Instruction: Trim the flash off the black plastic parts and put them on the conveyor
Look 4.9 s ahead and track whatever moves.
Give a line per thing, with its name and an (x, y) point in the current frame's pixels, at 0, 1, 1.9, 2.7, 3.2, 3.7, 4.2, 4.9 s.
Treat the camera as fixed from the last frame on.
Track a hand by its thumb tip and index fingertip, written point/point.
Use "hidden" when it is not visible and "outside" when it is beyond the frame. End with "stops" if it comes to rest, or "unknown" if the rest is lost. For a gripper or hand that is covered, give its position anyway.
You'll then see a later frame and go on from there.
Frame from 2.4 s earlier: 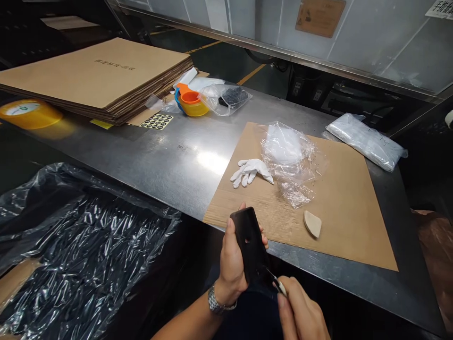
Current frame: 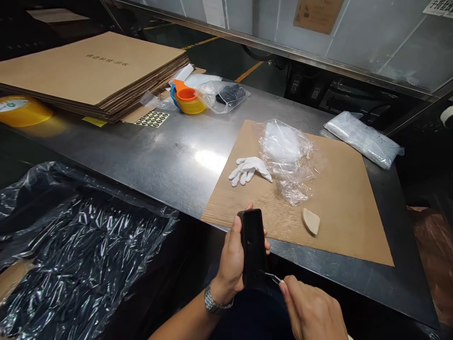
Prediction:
black plastic part: (253, 248) (264, 254) (285, 286) (284, 276) (279, 225) (282, 211) (280, 220) (280, 220)
cream-handled trimming knife: (280, 281) (336, 225) (351, 241) stops
clear plastic bag: hidden hidden hidden hidden hidden (293, 186) (299, 175) (308, 178)
left hand: (239, 216)/(251, 205) (260, 221)/(279, 238) (279, 241)/(304, 286) (280, 234)/(293, 256) (278, 203)/(282, 209) (276, 200)/(273, 187) (289, 169)/(292, 154) (281, 176)/(282, 177)
right hand: (285, 288)/(289, 303) (338, 228)/(335, 223) (293, 244)/(286, 238) (294, 242)/(285, 234) (303, 184)/(302, 198) (294, 176)/(294, 171) (309, 164)/(308, 174) (342, 178)/(336, 191)

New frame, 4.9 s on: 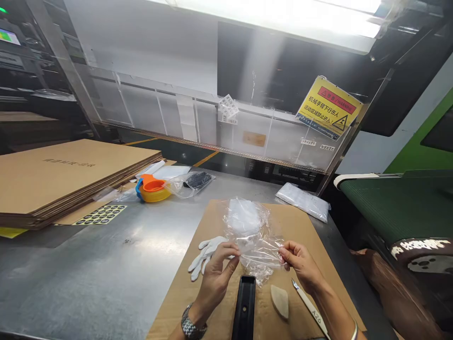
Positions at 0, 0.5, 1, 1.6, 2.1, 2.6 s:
black plastic part: (245, 308) (245, 308) (245, 308) (245, 308) (247, 313) outside
clear plastic bag: (259, 252) (255, 278) (257, 310) (241, 303) (222, 286) (235, 291)
left hand: (238, 257)/(240, 257) (244, 285)/(252, 289) (241, 324)/(256, 331) (233, 305)/(232, 292) (206, 297)/(213, 287) (221, 306)/(227, 303)
right hand: (279, 247)/(283, 258) (268, 269)/(267, 290) (260, 295)/(264, 307) (255, 302)/(246, 307) (255, 323)/(255, 326) outside

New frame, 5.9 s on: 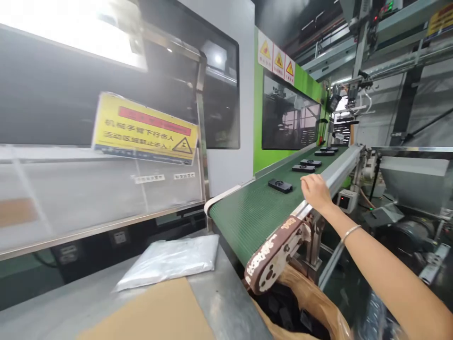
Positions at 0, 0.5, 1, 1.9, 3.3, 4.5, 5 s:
black plastic part: (280, 185) (226, 231) hidden hidden hidden hidden hidden
right hand: (299, 184)/(301, 179) (233, 236)/(236, 229) unknown

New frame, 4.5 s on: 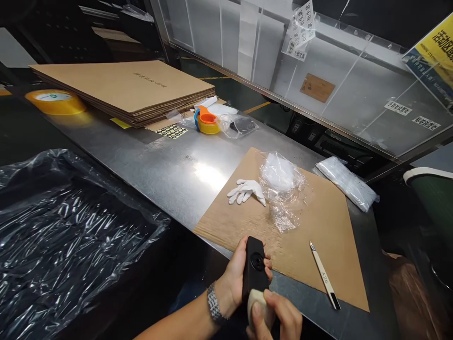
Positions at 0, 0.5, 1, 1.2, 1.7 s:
black plastic part: (256, 271) (261, 279) (268, 294) (267, 294) (272, 294)
left hand: (251, 234)/(264, 244) (275, 264)/(275, 247) (274, 292)/(277, 268) (273, 296)/(277, 269) (277, 288)/(280, 269)

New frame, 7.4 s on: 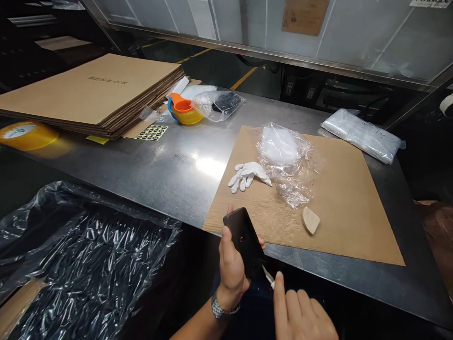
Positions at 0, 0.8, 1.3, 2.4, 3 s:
black plastic part: (245, 242) (248, 246) (248, 248) (256, 249) (263, 248)
left hand: (227, 226)/(230, 211) (231, 224)/(238, 205) (229, 227)/(235, 206) (244, 220)/(251, 212) (252, 223)/(254, 214)

